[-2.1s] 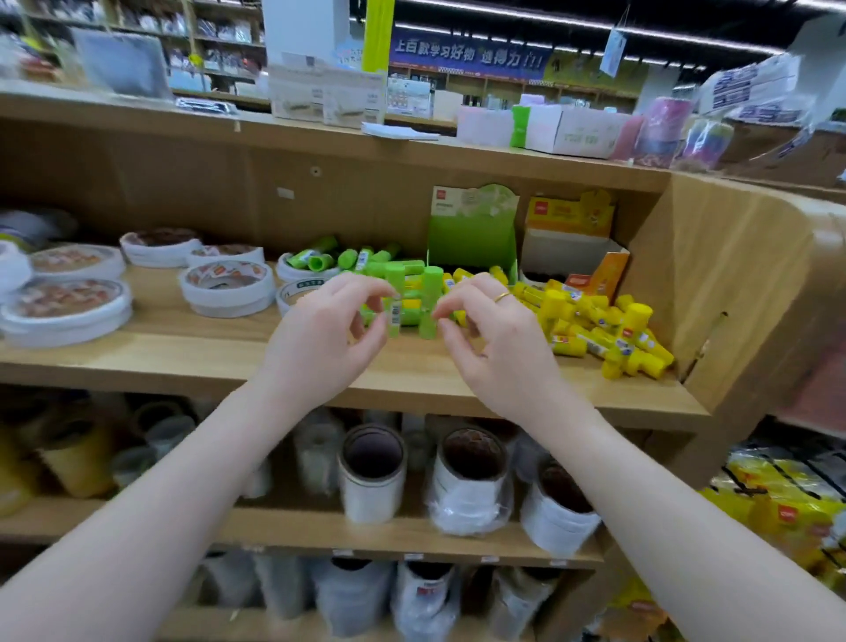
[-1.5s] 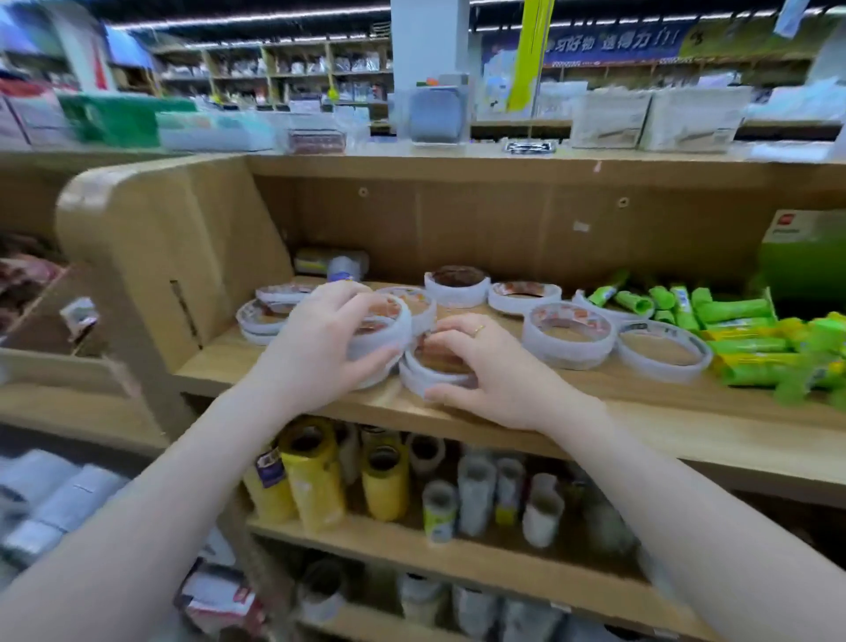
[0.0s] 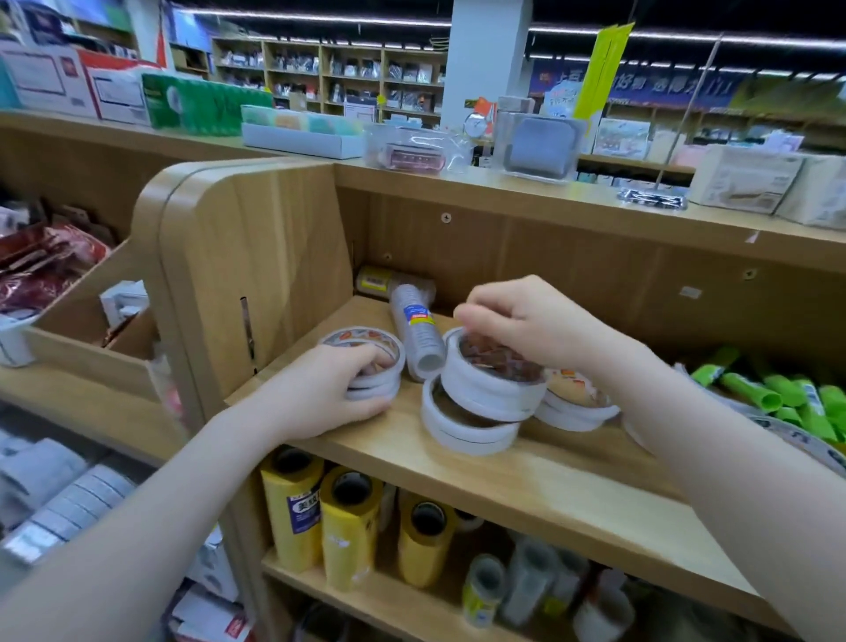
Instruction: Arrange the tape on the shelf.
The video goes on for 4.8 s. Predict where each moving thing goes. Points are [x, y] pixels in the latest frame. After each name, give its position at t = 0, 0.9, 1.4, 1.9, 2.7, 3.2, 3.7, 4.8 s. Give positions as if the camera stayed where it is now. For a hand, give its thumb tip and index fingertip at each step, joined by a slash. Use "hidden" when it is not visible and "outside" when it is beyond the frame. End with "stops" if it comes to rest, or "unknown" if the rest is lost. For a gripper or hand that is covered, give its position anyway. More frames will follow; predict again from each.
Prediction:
tube pack of small clear tapes: [418, 328] [337, 317] [339, 310] stops
stack of thin white tape rolls: [362, 360] [335, 363] [397, 351] [392, 350] [408, 378] [408, 378] [408, 378] [454, 364]
white tape roll with orange print: [493, 379] [491, 375] [492, 377] [499, 348] [493, 379] [448, 278] [437, 323] [425, 326]
left hand: [394, 401]/[401, 362] [357, 412]/[309, 392] [416, 396]/[409, 381] [397, 367]/[393, 369] [470, 381]/[484, 344] [439, 292]/[439, 291] [428, 325]/[424, 340] [449, 392]/[469, 356]
right hand: [450, 318]/[470, 337] [356, 305]/[352, 284] [478, 374]/[493, 378] [507, 357]/[503, 357] [544, 291]/[523, 301] [530, 325]/[518, 331] [481, 455]/[486, 408] [576, 345]/[598, 359]

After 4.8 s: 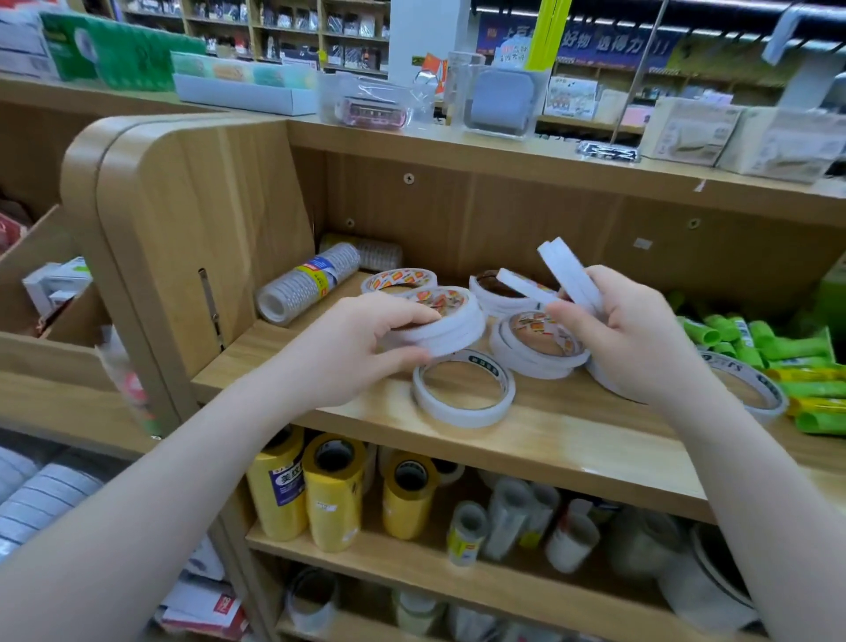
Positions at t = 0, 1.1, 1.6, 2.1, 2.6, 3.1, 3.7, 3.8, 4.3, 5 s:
stack of thin white tape rolls: [436, 322] [576, 342] [582, 358] [707, 301] [556, 348] [519, 360] stops
white tape roll with green label: [464, 388] [403, 274] [427, 275] [417, 269] stops
wide white tape roll: hidden hidden hidden [553, 350] [412, 342] [374, 350] stops
small white tape roll: [500, 291] [500, 291] [500, 291] [500, 291] [500, 291] [500, 291] [512, 292] [513, 291] [523, 245] [550, 268]
thin white tape roll: [580, 311] [580, 311] [580, 311] [580, 311] [580, 311] [580, 311] [580, 311] [580, 311] [567, 298] [618, 250]
left hand: [429, 351]/[446, 316] [390, 305]/[392, 300] [430, 312]/[427, 273] [537, 362]/[556, 342] [422, 363]/[416, 354] [448, 316]/[461, 299] [503, 317]/[509, 301] [506, 321]/[505, 306] [516, 261]/[514, 259] [535, 280]/[532, 277]
right hand: [547, 297]/[567, 309] [568, 395]/[584, 377] [554, 413]/[564, 392] [645, 346]/[650, 341] [532, 416]/[561, 411] [582, 279]/[568, 297] [602, 269]/[600, 270] [594, 273]/[592, 276] [568, 311]/[573, 314] [613, 272]/[612, 266]

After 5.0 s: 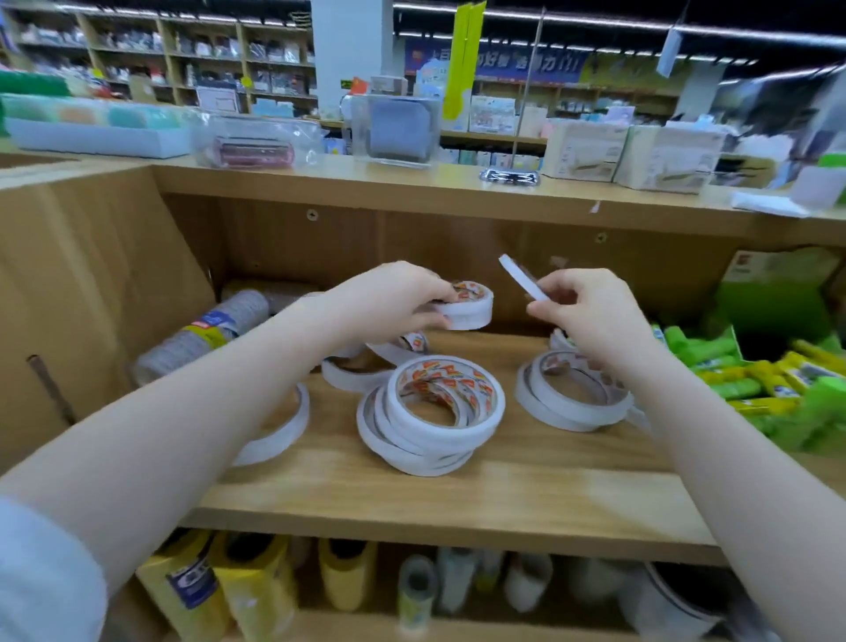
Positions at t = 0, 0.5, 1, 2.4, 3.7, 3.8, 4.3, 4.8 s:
stack of thin white tape rolls: [436, 410] [436, 410] [446, 406] [405, 334] [418, 337] stops
wide white tape roll: [271, 426] [271, 426] [271, 426] [271, 426] [367, 413] [377, 414] [325, 418] [325, 418]
small white tape roll: [460, 304] [491, 329] stops
thin white tape roll: [525, 279] [492, 330] [499, 339] hidden hidden hidden hidden hidden
stack of white tape rolls: [575, 389] [575, 389] [565, 388] [514, 419] [499, 415] [500, 411] [520, 393] [534, 382]
left hand: [449, 316]/[448, 312] [424, 320]/[434, 312] [473, 465]/[435, 340] [365, 379]/[364, 307] [391, 447]/[381, 337] [402, 442]/[410, 352] [466, 399]/[501, 357] [553, 415]/[515, 389]
right hand: [527, 299]/[526, 293] [514, 319]/[504, 303] [552, 411]/[564, 407] [445, 310]/[443, 304] [500, 482]/[516, 435] [505, 465]/[535, 449] [522, 441]/[547, 423] [630, 343]/[584, 316]

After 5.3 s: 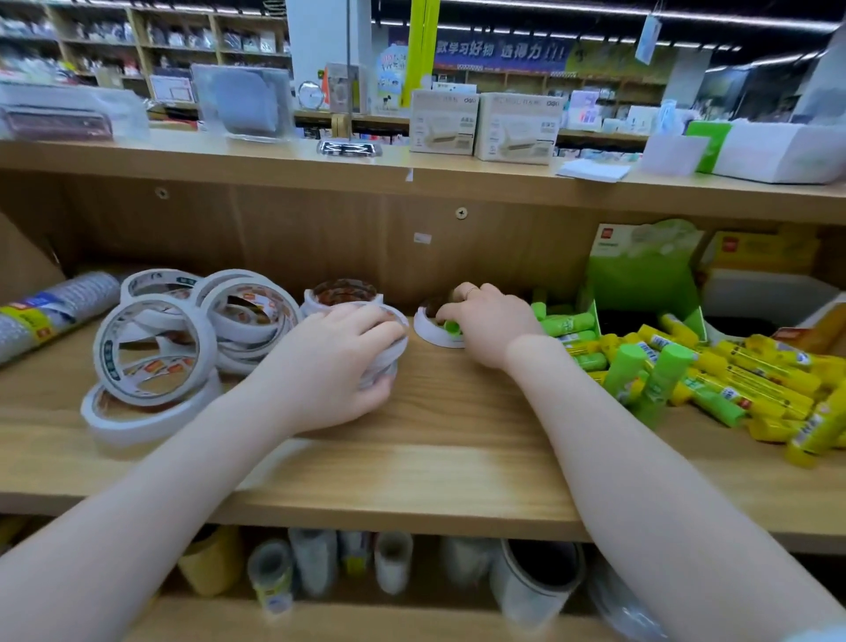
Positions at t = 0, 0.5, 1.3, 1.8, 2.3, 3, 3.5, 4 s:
stack of white tape rolls: [370, 344] [335, 334] [335, 334] [335, 334] [335, 334] [356, 352] [337, 346] [335, 323]
white tape roll: [439, 328] [470, 326] [459, 332] [464, 333] [449, 324] [414, 332] [374, 273] [335, 296]
green glue stick: [453, 326] [561, 275] [552, 311] [552, 311] hidden hidden hidden hidden
green glue stick: hidden [458, 293] [444, 304] [470, 302] [536, 341] hidden hidden hidden
left hand: [378, 377]/[396, 338] [441, 314]/[456, 308] [430, 327]/[448, 326] [445, 336]/[454, 341] [440, 322]/[440, 318] [374, 363]/[364, 299] [320, 373]/[323, 312] [116, 355]/[100, 302]
right hand: [472, 319]/[438, 315] [584, 277]/[540, 268] [490, 298]/[453, 303] [476, 291]/[452, 293] [547, 343]/[520, 329] [434, 329]/[412, 329] [391, 284]/[376, 269] [302, 377]/[285, 305]

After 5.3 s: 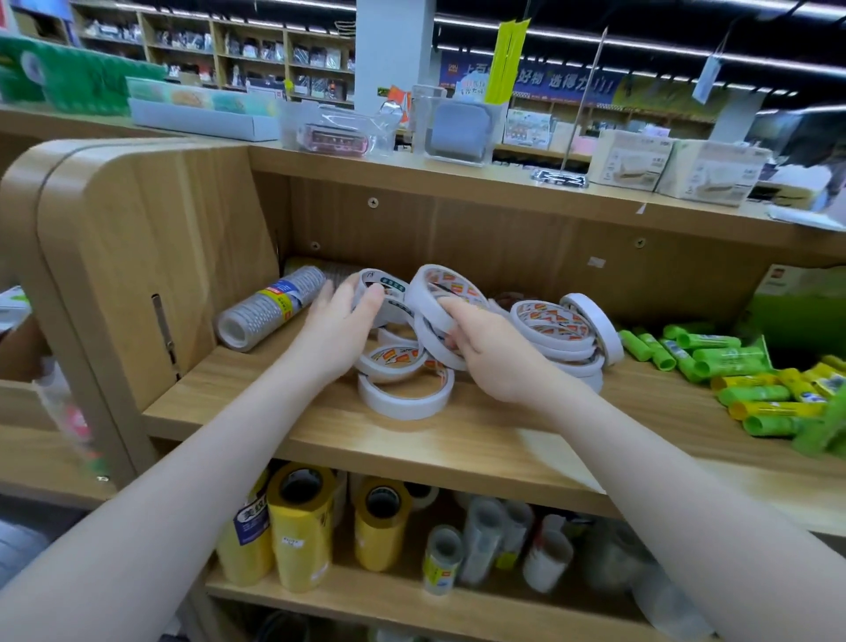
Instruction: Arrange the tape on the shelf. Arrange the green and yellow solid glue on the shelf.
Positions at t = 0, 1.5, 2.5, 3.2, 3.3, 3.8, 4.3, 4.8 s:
stack of thin white tape rolls: [443, 318] [467, 295] hidden hidden hidden hidden hidden hidden
white tape roll with green label: [383, 294] [413, 295] hidden hidden hidden hidden hidden hidden
white tape roll: [594, 327] [562, 305] stops
green glue stick: [839, 413] [839, 413] [837, 413] [773, 407] [765, 408] hidden hidden hidden
green glue stick: outside outside outside [798, 399] [788, 401] hidden hidden hidden
green glue stick: [776, 425] [776, 425] [776, 425] [776, 425] [776, 425] [764, 418] [762, 433] [752, 435]
green glue stick: hidden hidden hidden hidden hidden [807, 403] [817, 406] [828, 410]
left hand: [376, 282]/[362, 266] [506, 343]/[505, 334] outside/[821, 346] [808, 419]/[808, 386] [792, 420]/[795, 391] [796, 437]/[756, 384] [795, 437]/[749, 401] [795, 449]/[736, 406]
right hand: [452, 327]/[431, 321] [577, 330]/[557, 298] outside [836, 425]/[816, 402] [818, 421]/[800, 394] [843, 420]/[827, 386] [791, 399]/[788, 382] [773, 414]/[784, 406]

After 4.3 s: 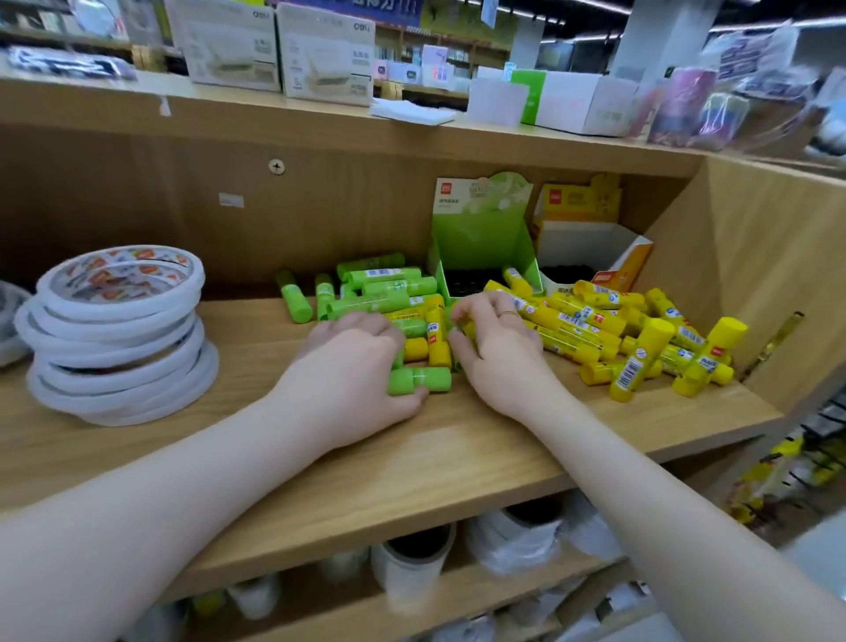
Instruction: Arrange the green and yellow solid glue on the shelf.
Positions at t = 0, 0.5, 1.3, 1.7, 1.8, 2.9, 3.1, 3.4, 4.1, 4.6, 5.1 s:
green glue stick: [420, 380] [409, 386] [397, 386] [390, 378] [390, 378] [390, 362] [404, 360] [415, 359] [476, 367] [488, 362] [425, 364]
green glue stick: [464, 336] [456, 344] [420, 338] stops
bunch of yellow glue sticks: [435, 331] [435, 331] [435, 331] [415, 310] [403, 305] [398, 278] [423, 283] [437, 290] [607, 273] [586, 297] hidden
yellow glue stick: hidden hidden [370, 303] [349, 302] [345, 298] [330, 270] [378, 273] hidden hidden hidden hidden
left hand: [435, 382]/[405, 346] [428, 399]/[397, 354] [421, 398]/[389, 318] [408, 389]/[370, 311] [405, 386]/[368, 303] [384, 376]/[344, 288] [401, 373]/[389, 286] [405, 371]/[407, 293] [486, 378]/[496, 312] [504, 372]/[500, 313] [428, 409]/[408, 307]
right hand: [450, 331]/[452, 311] [438, 352]/[457, 337] [451, 342]/[427, 342] [431, 308]/[425, 283] [414, 307]/[400, 275] [375, 294]/[401, 303] [395, 284]/[397, 287] [405, 286]/[413, 289] [607, 296]/[574, 272] [584, 325]/[544, 283] [514, 309]/[498, 307]

